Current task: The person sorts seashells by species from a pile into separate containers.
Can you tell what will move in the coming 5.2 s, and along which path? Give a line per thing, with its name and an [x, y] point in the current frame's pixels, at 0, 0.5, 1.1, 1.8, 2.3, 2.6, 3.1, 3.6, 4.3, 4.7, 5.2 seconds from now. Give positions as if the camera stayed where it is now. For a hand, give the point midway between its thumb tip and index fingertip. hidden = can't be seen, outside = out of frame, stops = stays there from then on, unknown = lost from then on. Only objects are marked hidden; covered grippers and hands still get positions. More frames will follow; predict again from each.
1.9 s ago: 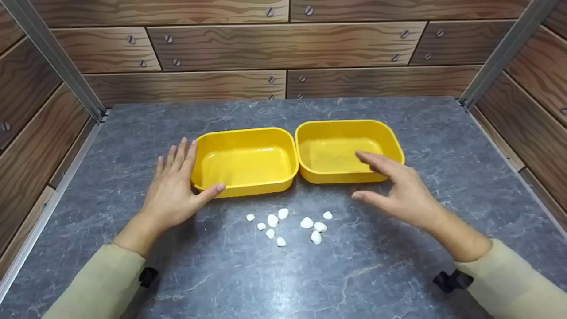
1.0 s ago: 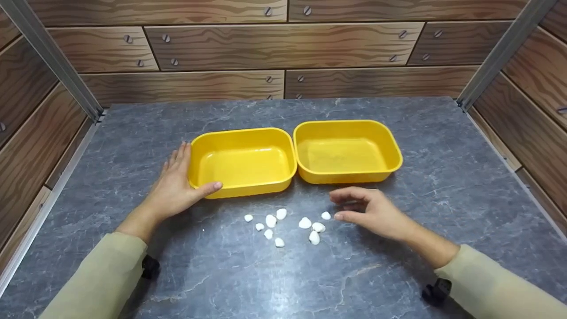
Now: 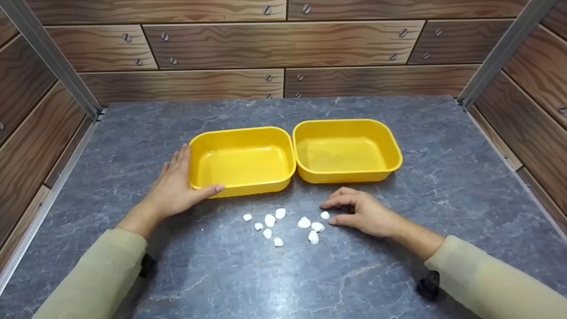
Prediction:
small white seashell: [325, 214] [325, 214] [325, 214] [325, 216] [325, 216] [325, 215] [327, 204] [303, 168] [245, 147] [236, 149] [229, 171]
right hand: [331, 216] [330, 217] [331, 218] [332, 220] [331, 220] [331, 219] [333, 208] [312, 175] [257, 152] stops

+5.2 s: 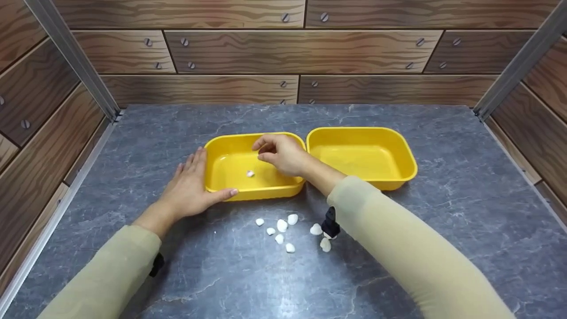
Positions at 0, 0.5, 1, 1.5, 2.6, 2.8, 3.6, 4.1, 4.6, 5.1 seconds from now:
right hand: [266, 158] [282, 165] [301, 208] [299, 247] stops

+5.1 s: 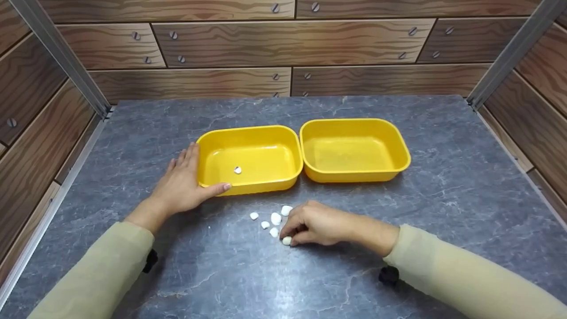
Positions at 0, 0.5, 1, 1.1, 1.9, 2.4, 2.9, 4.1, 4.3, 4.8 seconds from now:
small white seashell: [287, 240] [281, 224] [265, 171] [261, 164] [245, 149] [242, 151] [243, 155] [251, 166] stops
right hand: [293, 243] [289, 225] [274, 178] [271, 170] [255, 155] [252, 157] [253, 160] [254, 153] [257, 159] [279, 204]

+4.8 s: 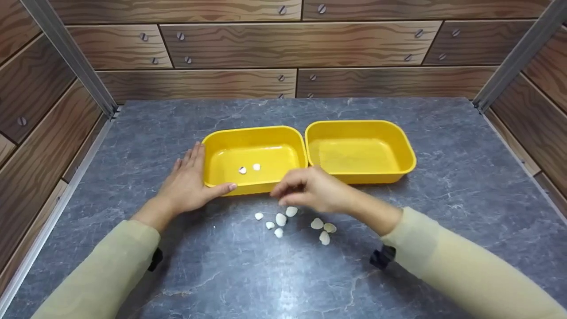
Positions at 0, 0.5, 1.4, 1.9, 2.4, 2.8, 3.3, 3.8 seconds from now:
right hand: [284, 205] [289, 236] [287, 237] [287, 238] [287, 238] [288, 239] stops

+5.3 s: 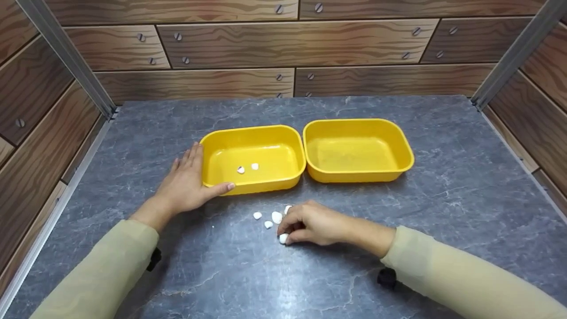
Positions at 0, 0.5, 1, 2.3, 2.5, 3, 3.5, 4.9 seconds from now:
small white seashell: [283, 238] [279, 213] [264, 157] [259, 150] [259, 152] [260, 156] [259, 166] [259, 166]
right hand: [290, 242] [286, 218] [273, 163] [268, 156] [267, 158] [268, 161] [270, 155] [276, 223]

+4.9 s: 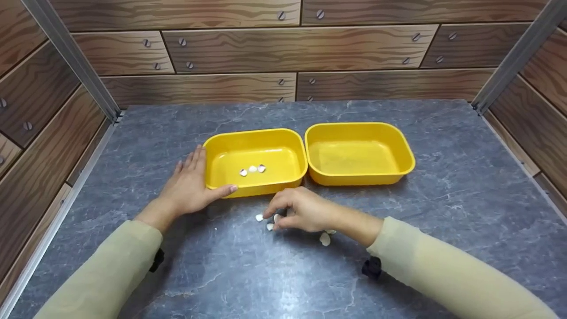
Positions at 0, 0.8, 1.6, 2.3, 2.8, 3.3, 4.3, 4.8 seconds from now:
tiny white seashell: [270, 227] [270, 227] [270, 227] [269, 228] [265, 224] [264, 224] [263, 225] [272, 248]

